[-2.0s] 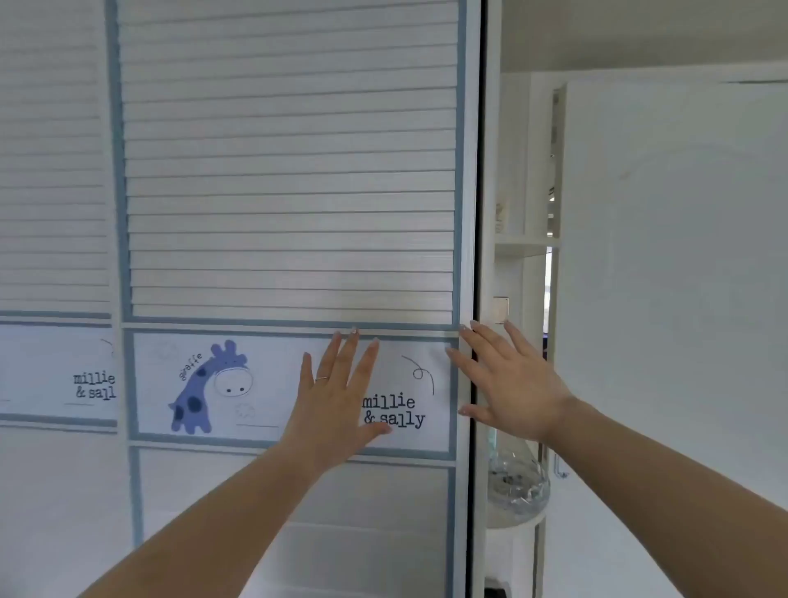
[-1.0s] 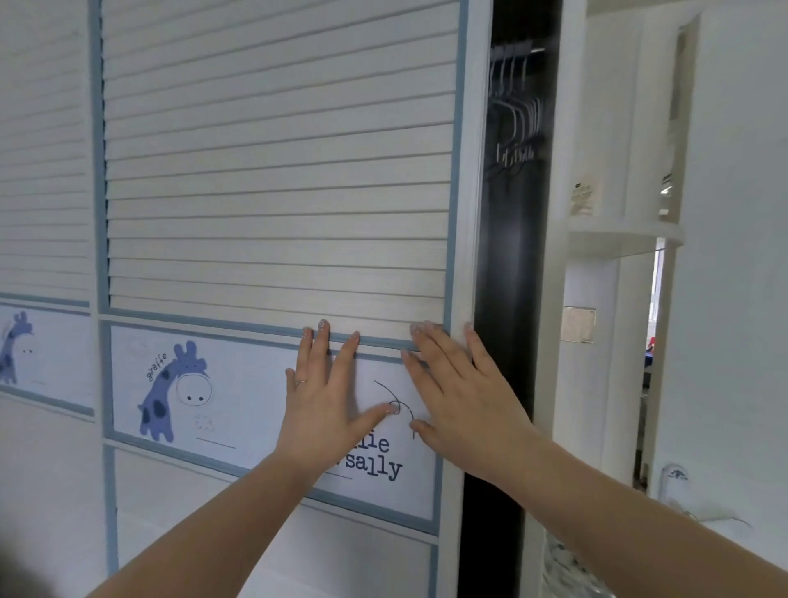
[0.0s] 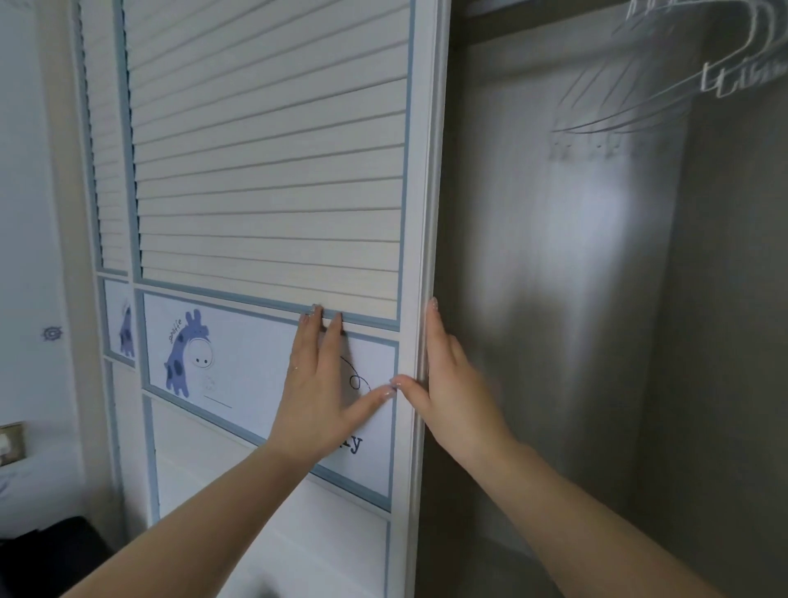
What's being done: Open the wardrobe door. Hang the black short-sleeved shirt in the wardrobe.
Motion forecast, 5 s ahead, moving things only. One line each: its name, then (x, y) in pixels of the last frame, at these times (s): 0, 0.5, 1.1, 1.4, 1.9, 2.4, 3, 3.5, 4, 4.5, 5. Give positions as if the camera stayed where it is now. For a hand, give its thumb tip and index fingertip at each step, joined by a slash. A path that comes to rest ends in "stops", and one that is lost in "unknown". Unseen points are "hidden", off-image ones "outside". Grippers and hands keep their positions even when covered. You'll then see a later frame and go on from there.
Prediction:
white louvered sliding wardrobe door: (261, 290) (198, 294) (182, 293) (180, 291) (174, 291) (148, 289) stops
left hand: (395, 380)/(338, 309) (330, 392)/(288, 328) (275, 378)/(250, 330) (260, 373)/(239, 328) (247, 371)/(222, 333) (191, 407)/(178, 387) outside unknown
right hand: (391, 371)/(429, 293) (308, 357)/(331, 315) (250, 351)/(289, 298) (232, 348)/(275, 298) (223, 344)/(271, 295) (219, 376)/(225, 334) outside unknown

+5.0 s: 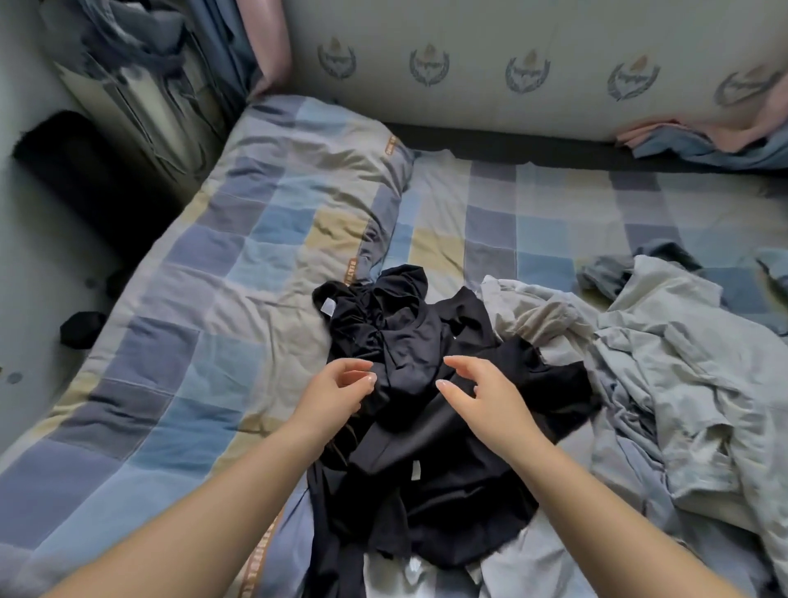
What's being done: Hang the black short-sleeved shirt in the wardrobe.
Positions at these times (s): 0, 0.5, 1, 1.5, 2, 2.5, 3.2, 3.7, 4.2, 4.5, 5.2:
black short-sleeved shirt with printed neck label: (396, 339) (396, 339) (398, 332) (428, 390) (730, 496) hidden hidden hidden hidden hidden hidden
left hand: (373, 377)/(372, 368) (388, 335)/(370, 324) (410, 355)/(395, 331) (459, 343)/(497, 319) outside unknown
right hand: (437, 379)/(440, 353) (395, 344)/(402, 324) (405, 357)/(407, 318) (492, 341)/(460, 313) unknown

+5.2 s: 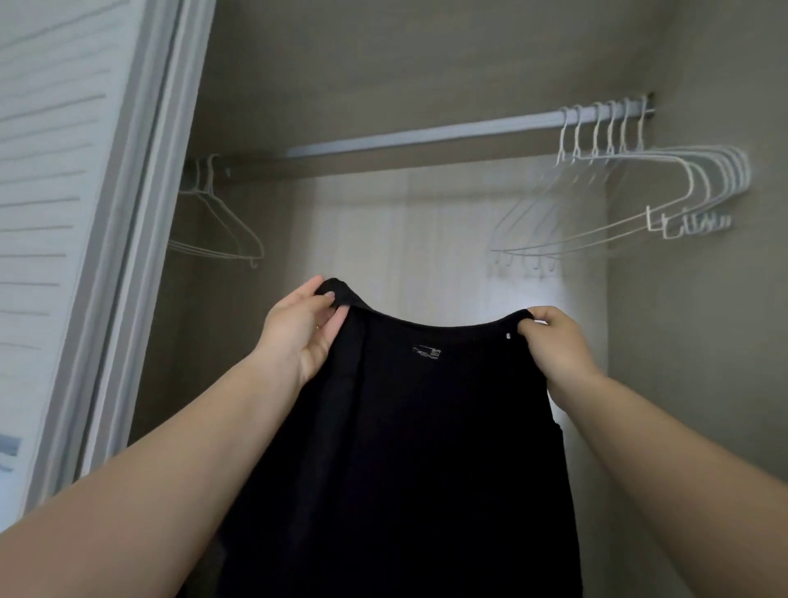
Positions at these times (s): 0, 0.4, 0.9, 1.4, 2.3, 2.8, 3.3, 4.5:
black short-sleeved shirt with printed neck label: (412, 469) (437, 406) (381, 351) (395, 343) (319, 471) (263, 547) (297, 545) (327, 519)
white wire hanger: (579, 210) (579, 210) (555, 208) (548, 211) (427, 328) (394, 388) (374, 400) (376, 408)
left hand: (335, 301)/(327, 276) (375, 260)/(369, 248) (395, 256)/(396, 240) (398, 263)/(399, 254) (328, 360)/(352, 364) (274, 411)/(290, 413) (300, 403)/(322, 404) (358, 359)/(345, 376)
right hand: (520, 329)/(510, 320) (526, 272)/(520, 267) (634, 157)/(630, 140) (634, 166)/(631, 158) (493, 320)/(487, 312) (464, 385)/(455, 380) (446, 392)/(436, 385) (349, 558)/(341, 521)

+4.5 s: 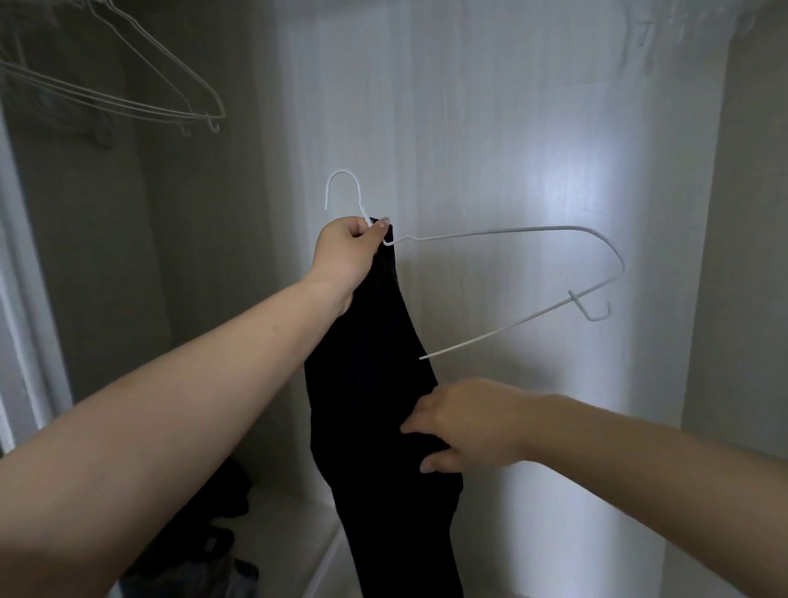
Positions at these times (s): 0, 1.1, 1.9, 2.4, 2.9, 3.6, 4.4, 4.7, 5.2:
black short-sleeved shirt with printed neck label: (382, 419) (425, 464) (446, 475) (403, 474) (452, 464) (398, 394) (234, 115) (227, 90) (229, 130)
white wire hanger: (412, 284) (387, 317) (434, 306) (460, 309) (445, 281) (367, 218) outside outside outside
left hand: (384, 218)/(372, 244) (385, 271)/(374, 289) (364, 320)/(367, 308) (321, 277)/(336, 277) (335, 301)/(332, 315) (323, 243)/(305, 232) outside outside outside
right hand: (417, 457)/(397, 416) (474, 340)/(494, 336) (514, 328)/(521, 343) (526, 352)/(534, 366) (525, 299)/(529, 314) (424, 252)/(415, 261) outside outside outside

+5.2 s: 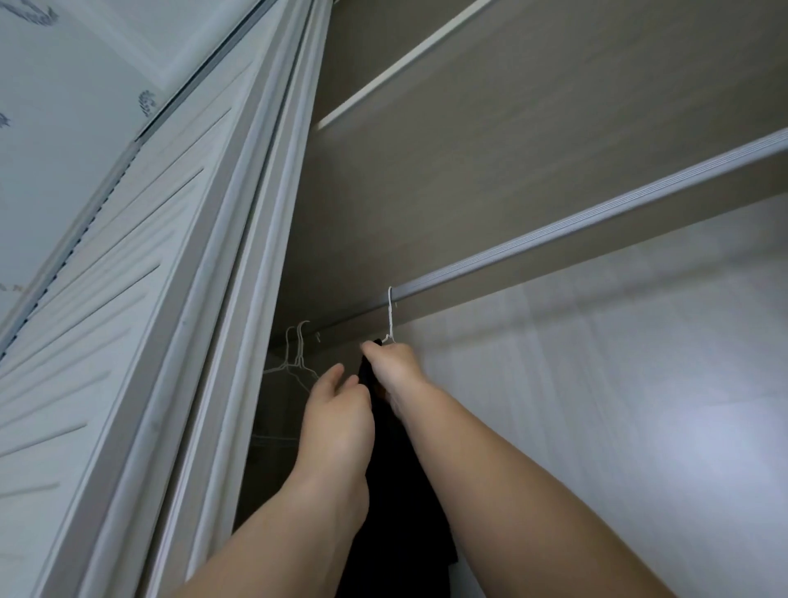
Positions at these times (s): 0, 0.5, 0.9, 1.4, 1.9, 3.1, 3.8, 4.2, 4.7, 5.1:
black short-sleeved shirt with printed neck label: (400, 506) (400, 593) outside stops
white wire hanger: (389, 339) (407, 331) stops
left hand: (364, 393)/(344, 353) (366, 438)/(339, 391) outside/(282, 594) unknown
right hand: (356, 346)/(364, 360) (389, 379)/(376, 375) (364, 583)/(332, 559) unknown

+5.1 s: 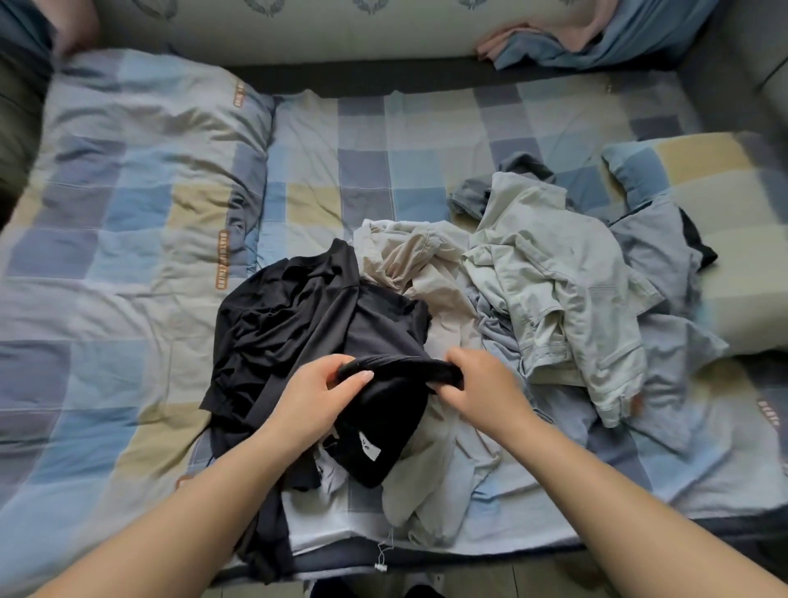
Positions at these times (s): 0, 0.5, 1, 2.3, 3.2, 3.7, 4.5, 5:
black short-sleeved shirt with white neck tag: (382, 407) outside hidden hidden hidden hidden hidden hidden
left hand: (369, 375)/(368, 380) (446, 347)/(380, 350) outside/(337, 575) unknown
right hand: (434, 382)/(446, 377) (382, 398)/(405, 327) unknown

